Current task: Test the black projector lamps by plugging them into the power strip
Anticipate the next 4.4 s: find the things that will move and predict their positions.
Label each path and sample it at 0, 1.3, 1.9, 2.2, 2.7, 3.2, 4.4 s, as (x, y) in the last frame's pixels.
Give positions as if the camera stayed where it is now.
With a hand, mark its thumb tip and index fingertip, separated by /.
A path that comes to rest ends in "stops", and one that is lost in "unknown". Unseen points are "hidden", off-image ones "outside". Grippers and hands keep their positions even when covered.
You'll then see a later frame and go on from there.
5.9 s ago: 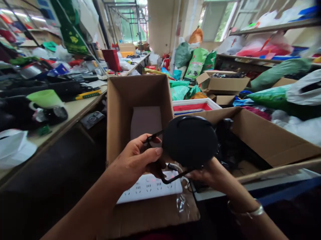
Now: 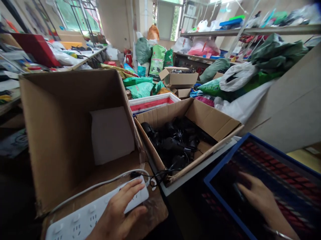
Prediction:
black projector lamp: hidden (175, 124) (175, 130) (176, 133) (173, 127) (166, 146) (106, 158)
left hand: (142, 207)/(146, 185) (171, 145)/(156, 135) (164, 131)/(160, 132) (166, 136)/(164, 139) (161, 122)/(158, 133) (136, 149)/(139, 153) (42, 216)/(59, 196)

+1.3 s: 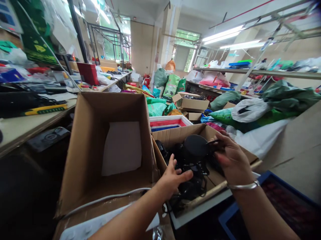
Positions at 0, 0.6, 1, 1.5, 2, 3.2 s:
black projector lamp: (196, 149) (192, 154) (194, 158) (191, 151) (194, 169) (135, 169)
left hand: (191, 168)/(173, 155) (182, 154)/(177, 154) (184, 158)/(181, 161) (181, 145)/(177, 154) (170, 165)/(166, 170) (102, 206)/(108, 194)
right hand: (216, 132)/(220, 134) (200, 163)/(205, 147) (197, 173)/(197, 151) (211, 159)/(208, 149) (235, 200)/(205, 148) (206, 167)/(205, 166)

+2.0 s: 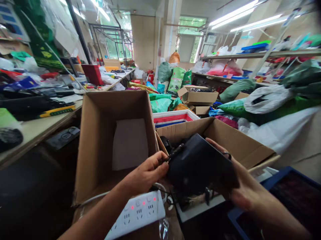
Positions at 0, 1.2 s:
black projector lamp: (197, 165) (138, 165)
left hand: (170, 162)/(168, 167) (104, 201)/(110, 189)
right hand: (241, 200)/(209, 143) (212, 164)/(211, 162)

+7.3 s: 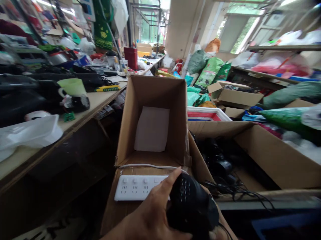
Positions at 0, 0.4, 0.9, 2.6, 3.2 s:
black projector lamp: (192, 205) outside outside hidden hidden
black projector lamp: hidden hidden hidden (130, 157) (94, 162)
left hand: outside/(181, 170) outside/(222, 210) (212, 194)/(215, 181) (135, 156)/(125, 129) (99, 166)/(77, 130)
right hand: (211, 231)/(195, 188) outside/(259, 224) outside unknown

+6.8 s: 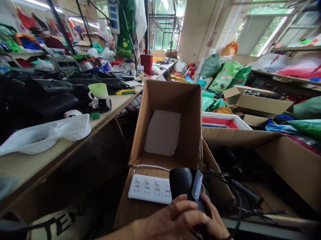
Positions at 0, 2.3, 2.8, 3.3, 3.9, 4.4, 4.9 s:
black projector lamp: (187, 190) outside hidden hidden hidden hidden hidden
black projector lamp: hidden hidden hidden (259, 174) (220, 207) (190, 207) (196, 223)
left hand: outside (193, 195)/(188, 184) (195, 198)/(191, 189) (196, 200)/(191, 189) (199, 180)/(199, 181) (175, 202)/(177, 192) (173, 222)/(172, 200)
right hand: (205, 218)/(190, 192) outside (261, 220)/(245, 192) (291, 184)/(295, 189) outside/(243, 189) (204, 221)/(202, 194) (191, 169)/(190, 172)

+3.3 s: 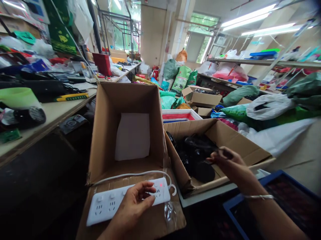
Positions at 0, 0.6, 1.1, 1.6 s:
black projector lamp: (200, 153) (169, 194) (152, 204) (158, 217)
left hand: (156, 195)/(154, 186) (153, 176)/(158, 176) (137, 206)/(140, 195) (130, 231)/(131, 207)
right hand: (215, 155)/(218, 157) (200, 210)/(185, 171) (164, 212)/(164, 187) (155, 165)/(156, 168)

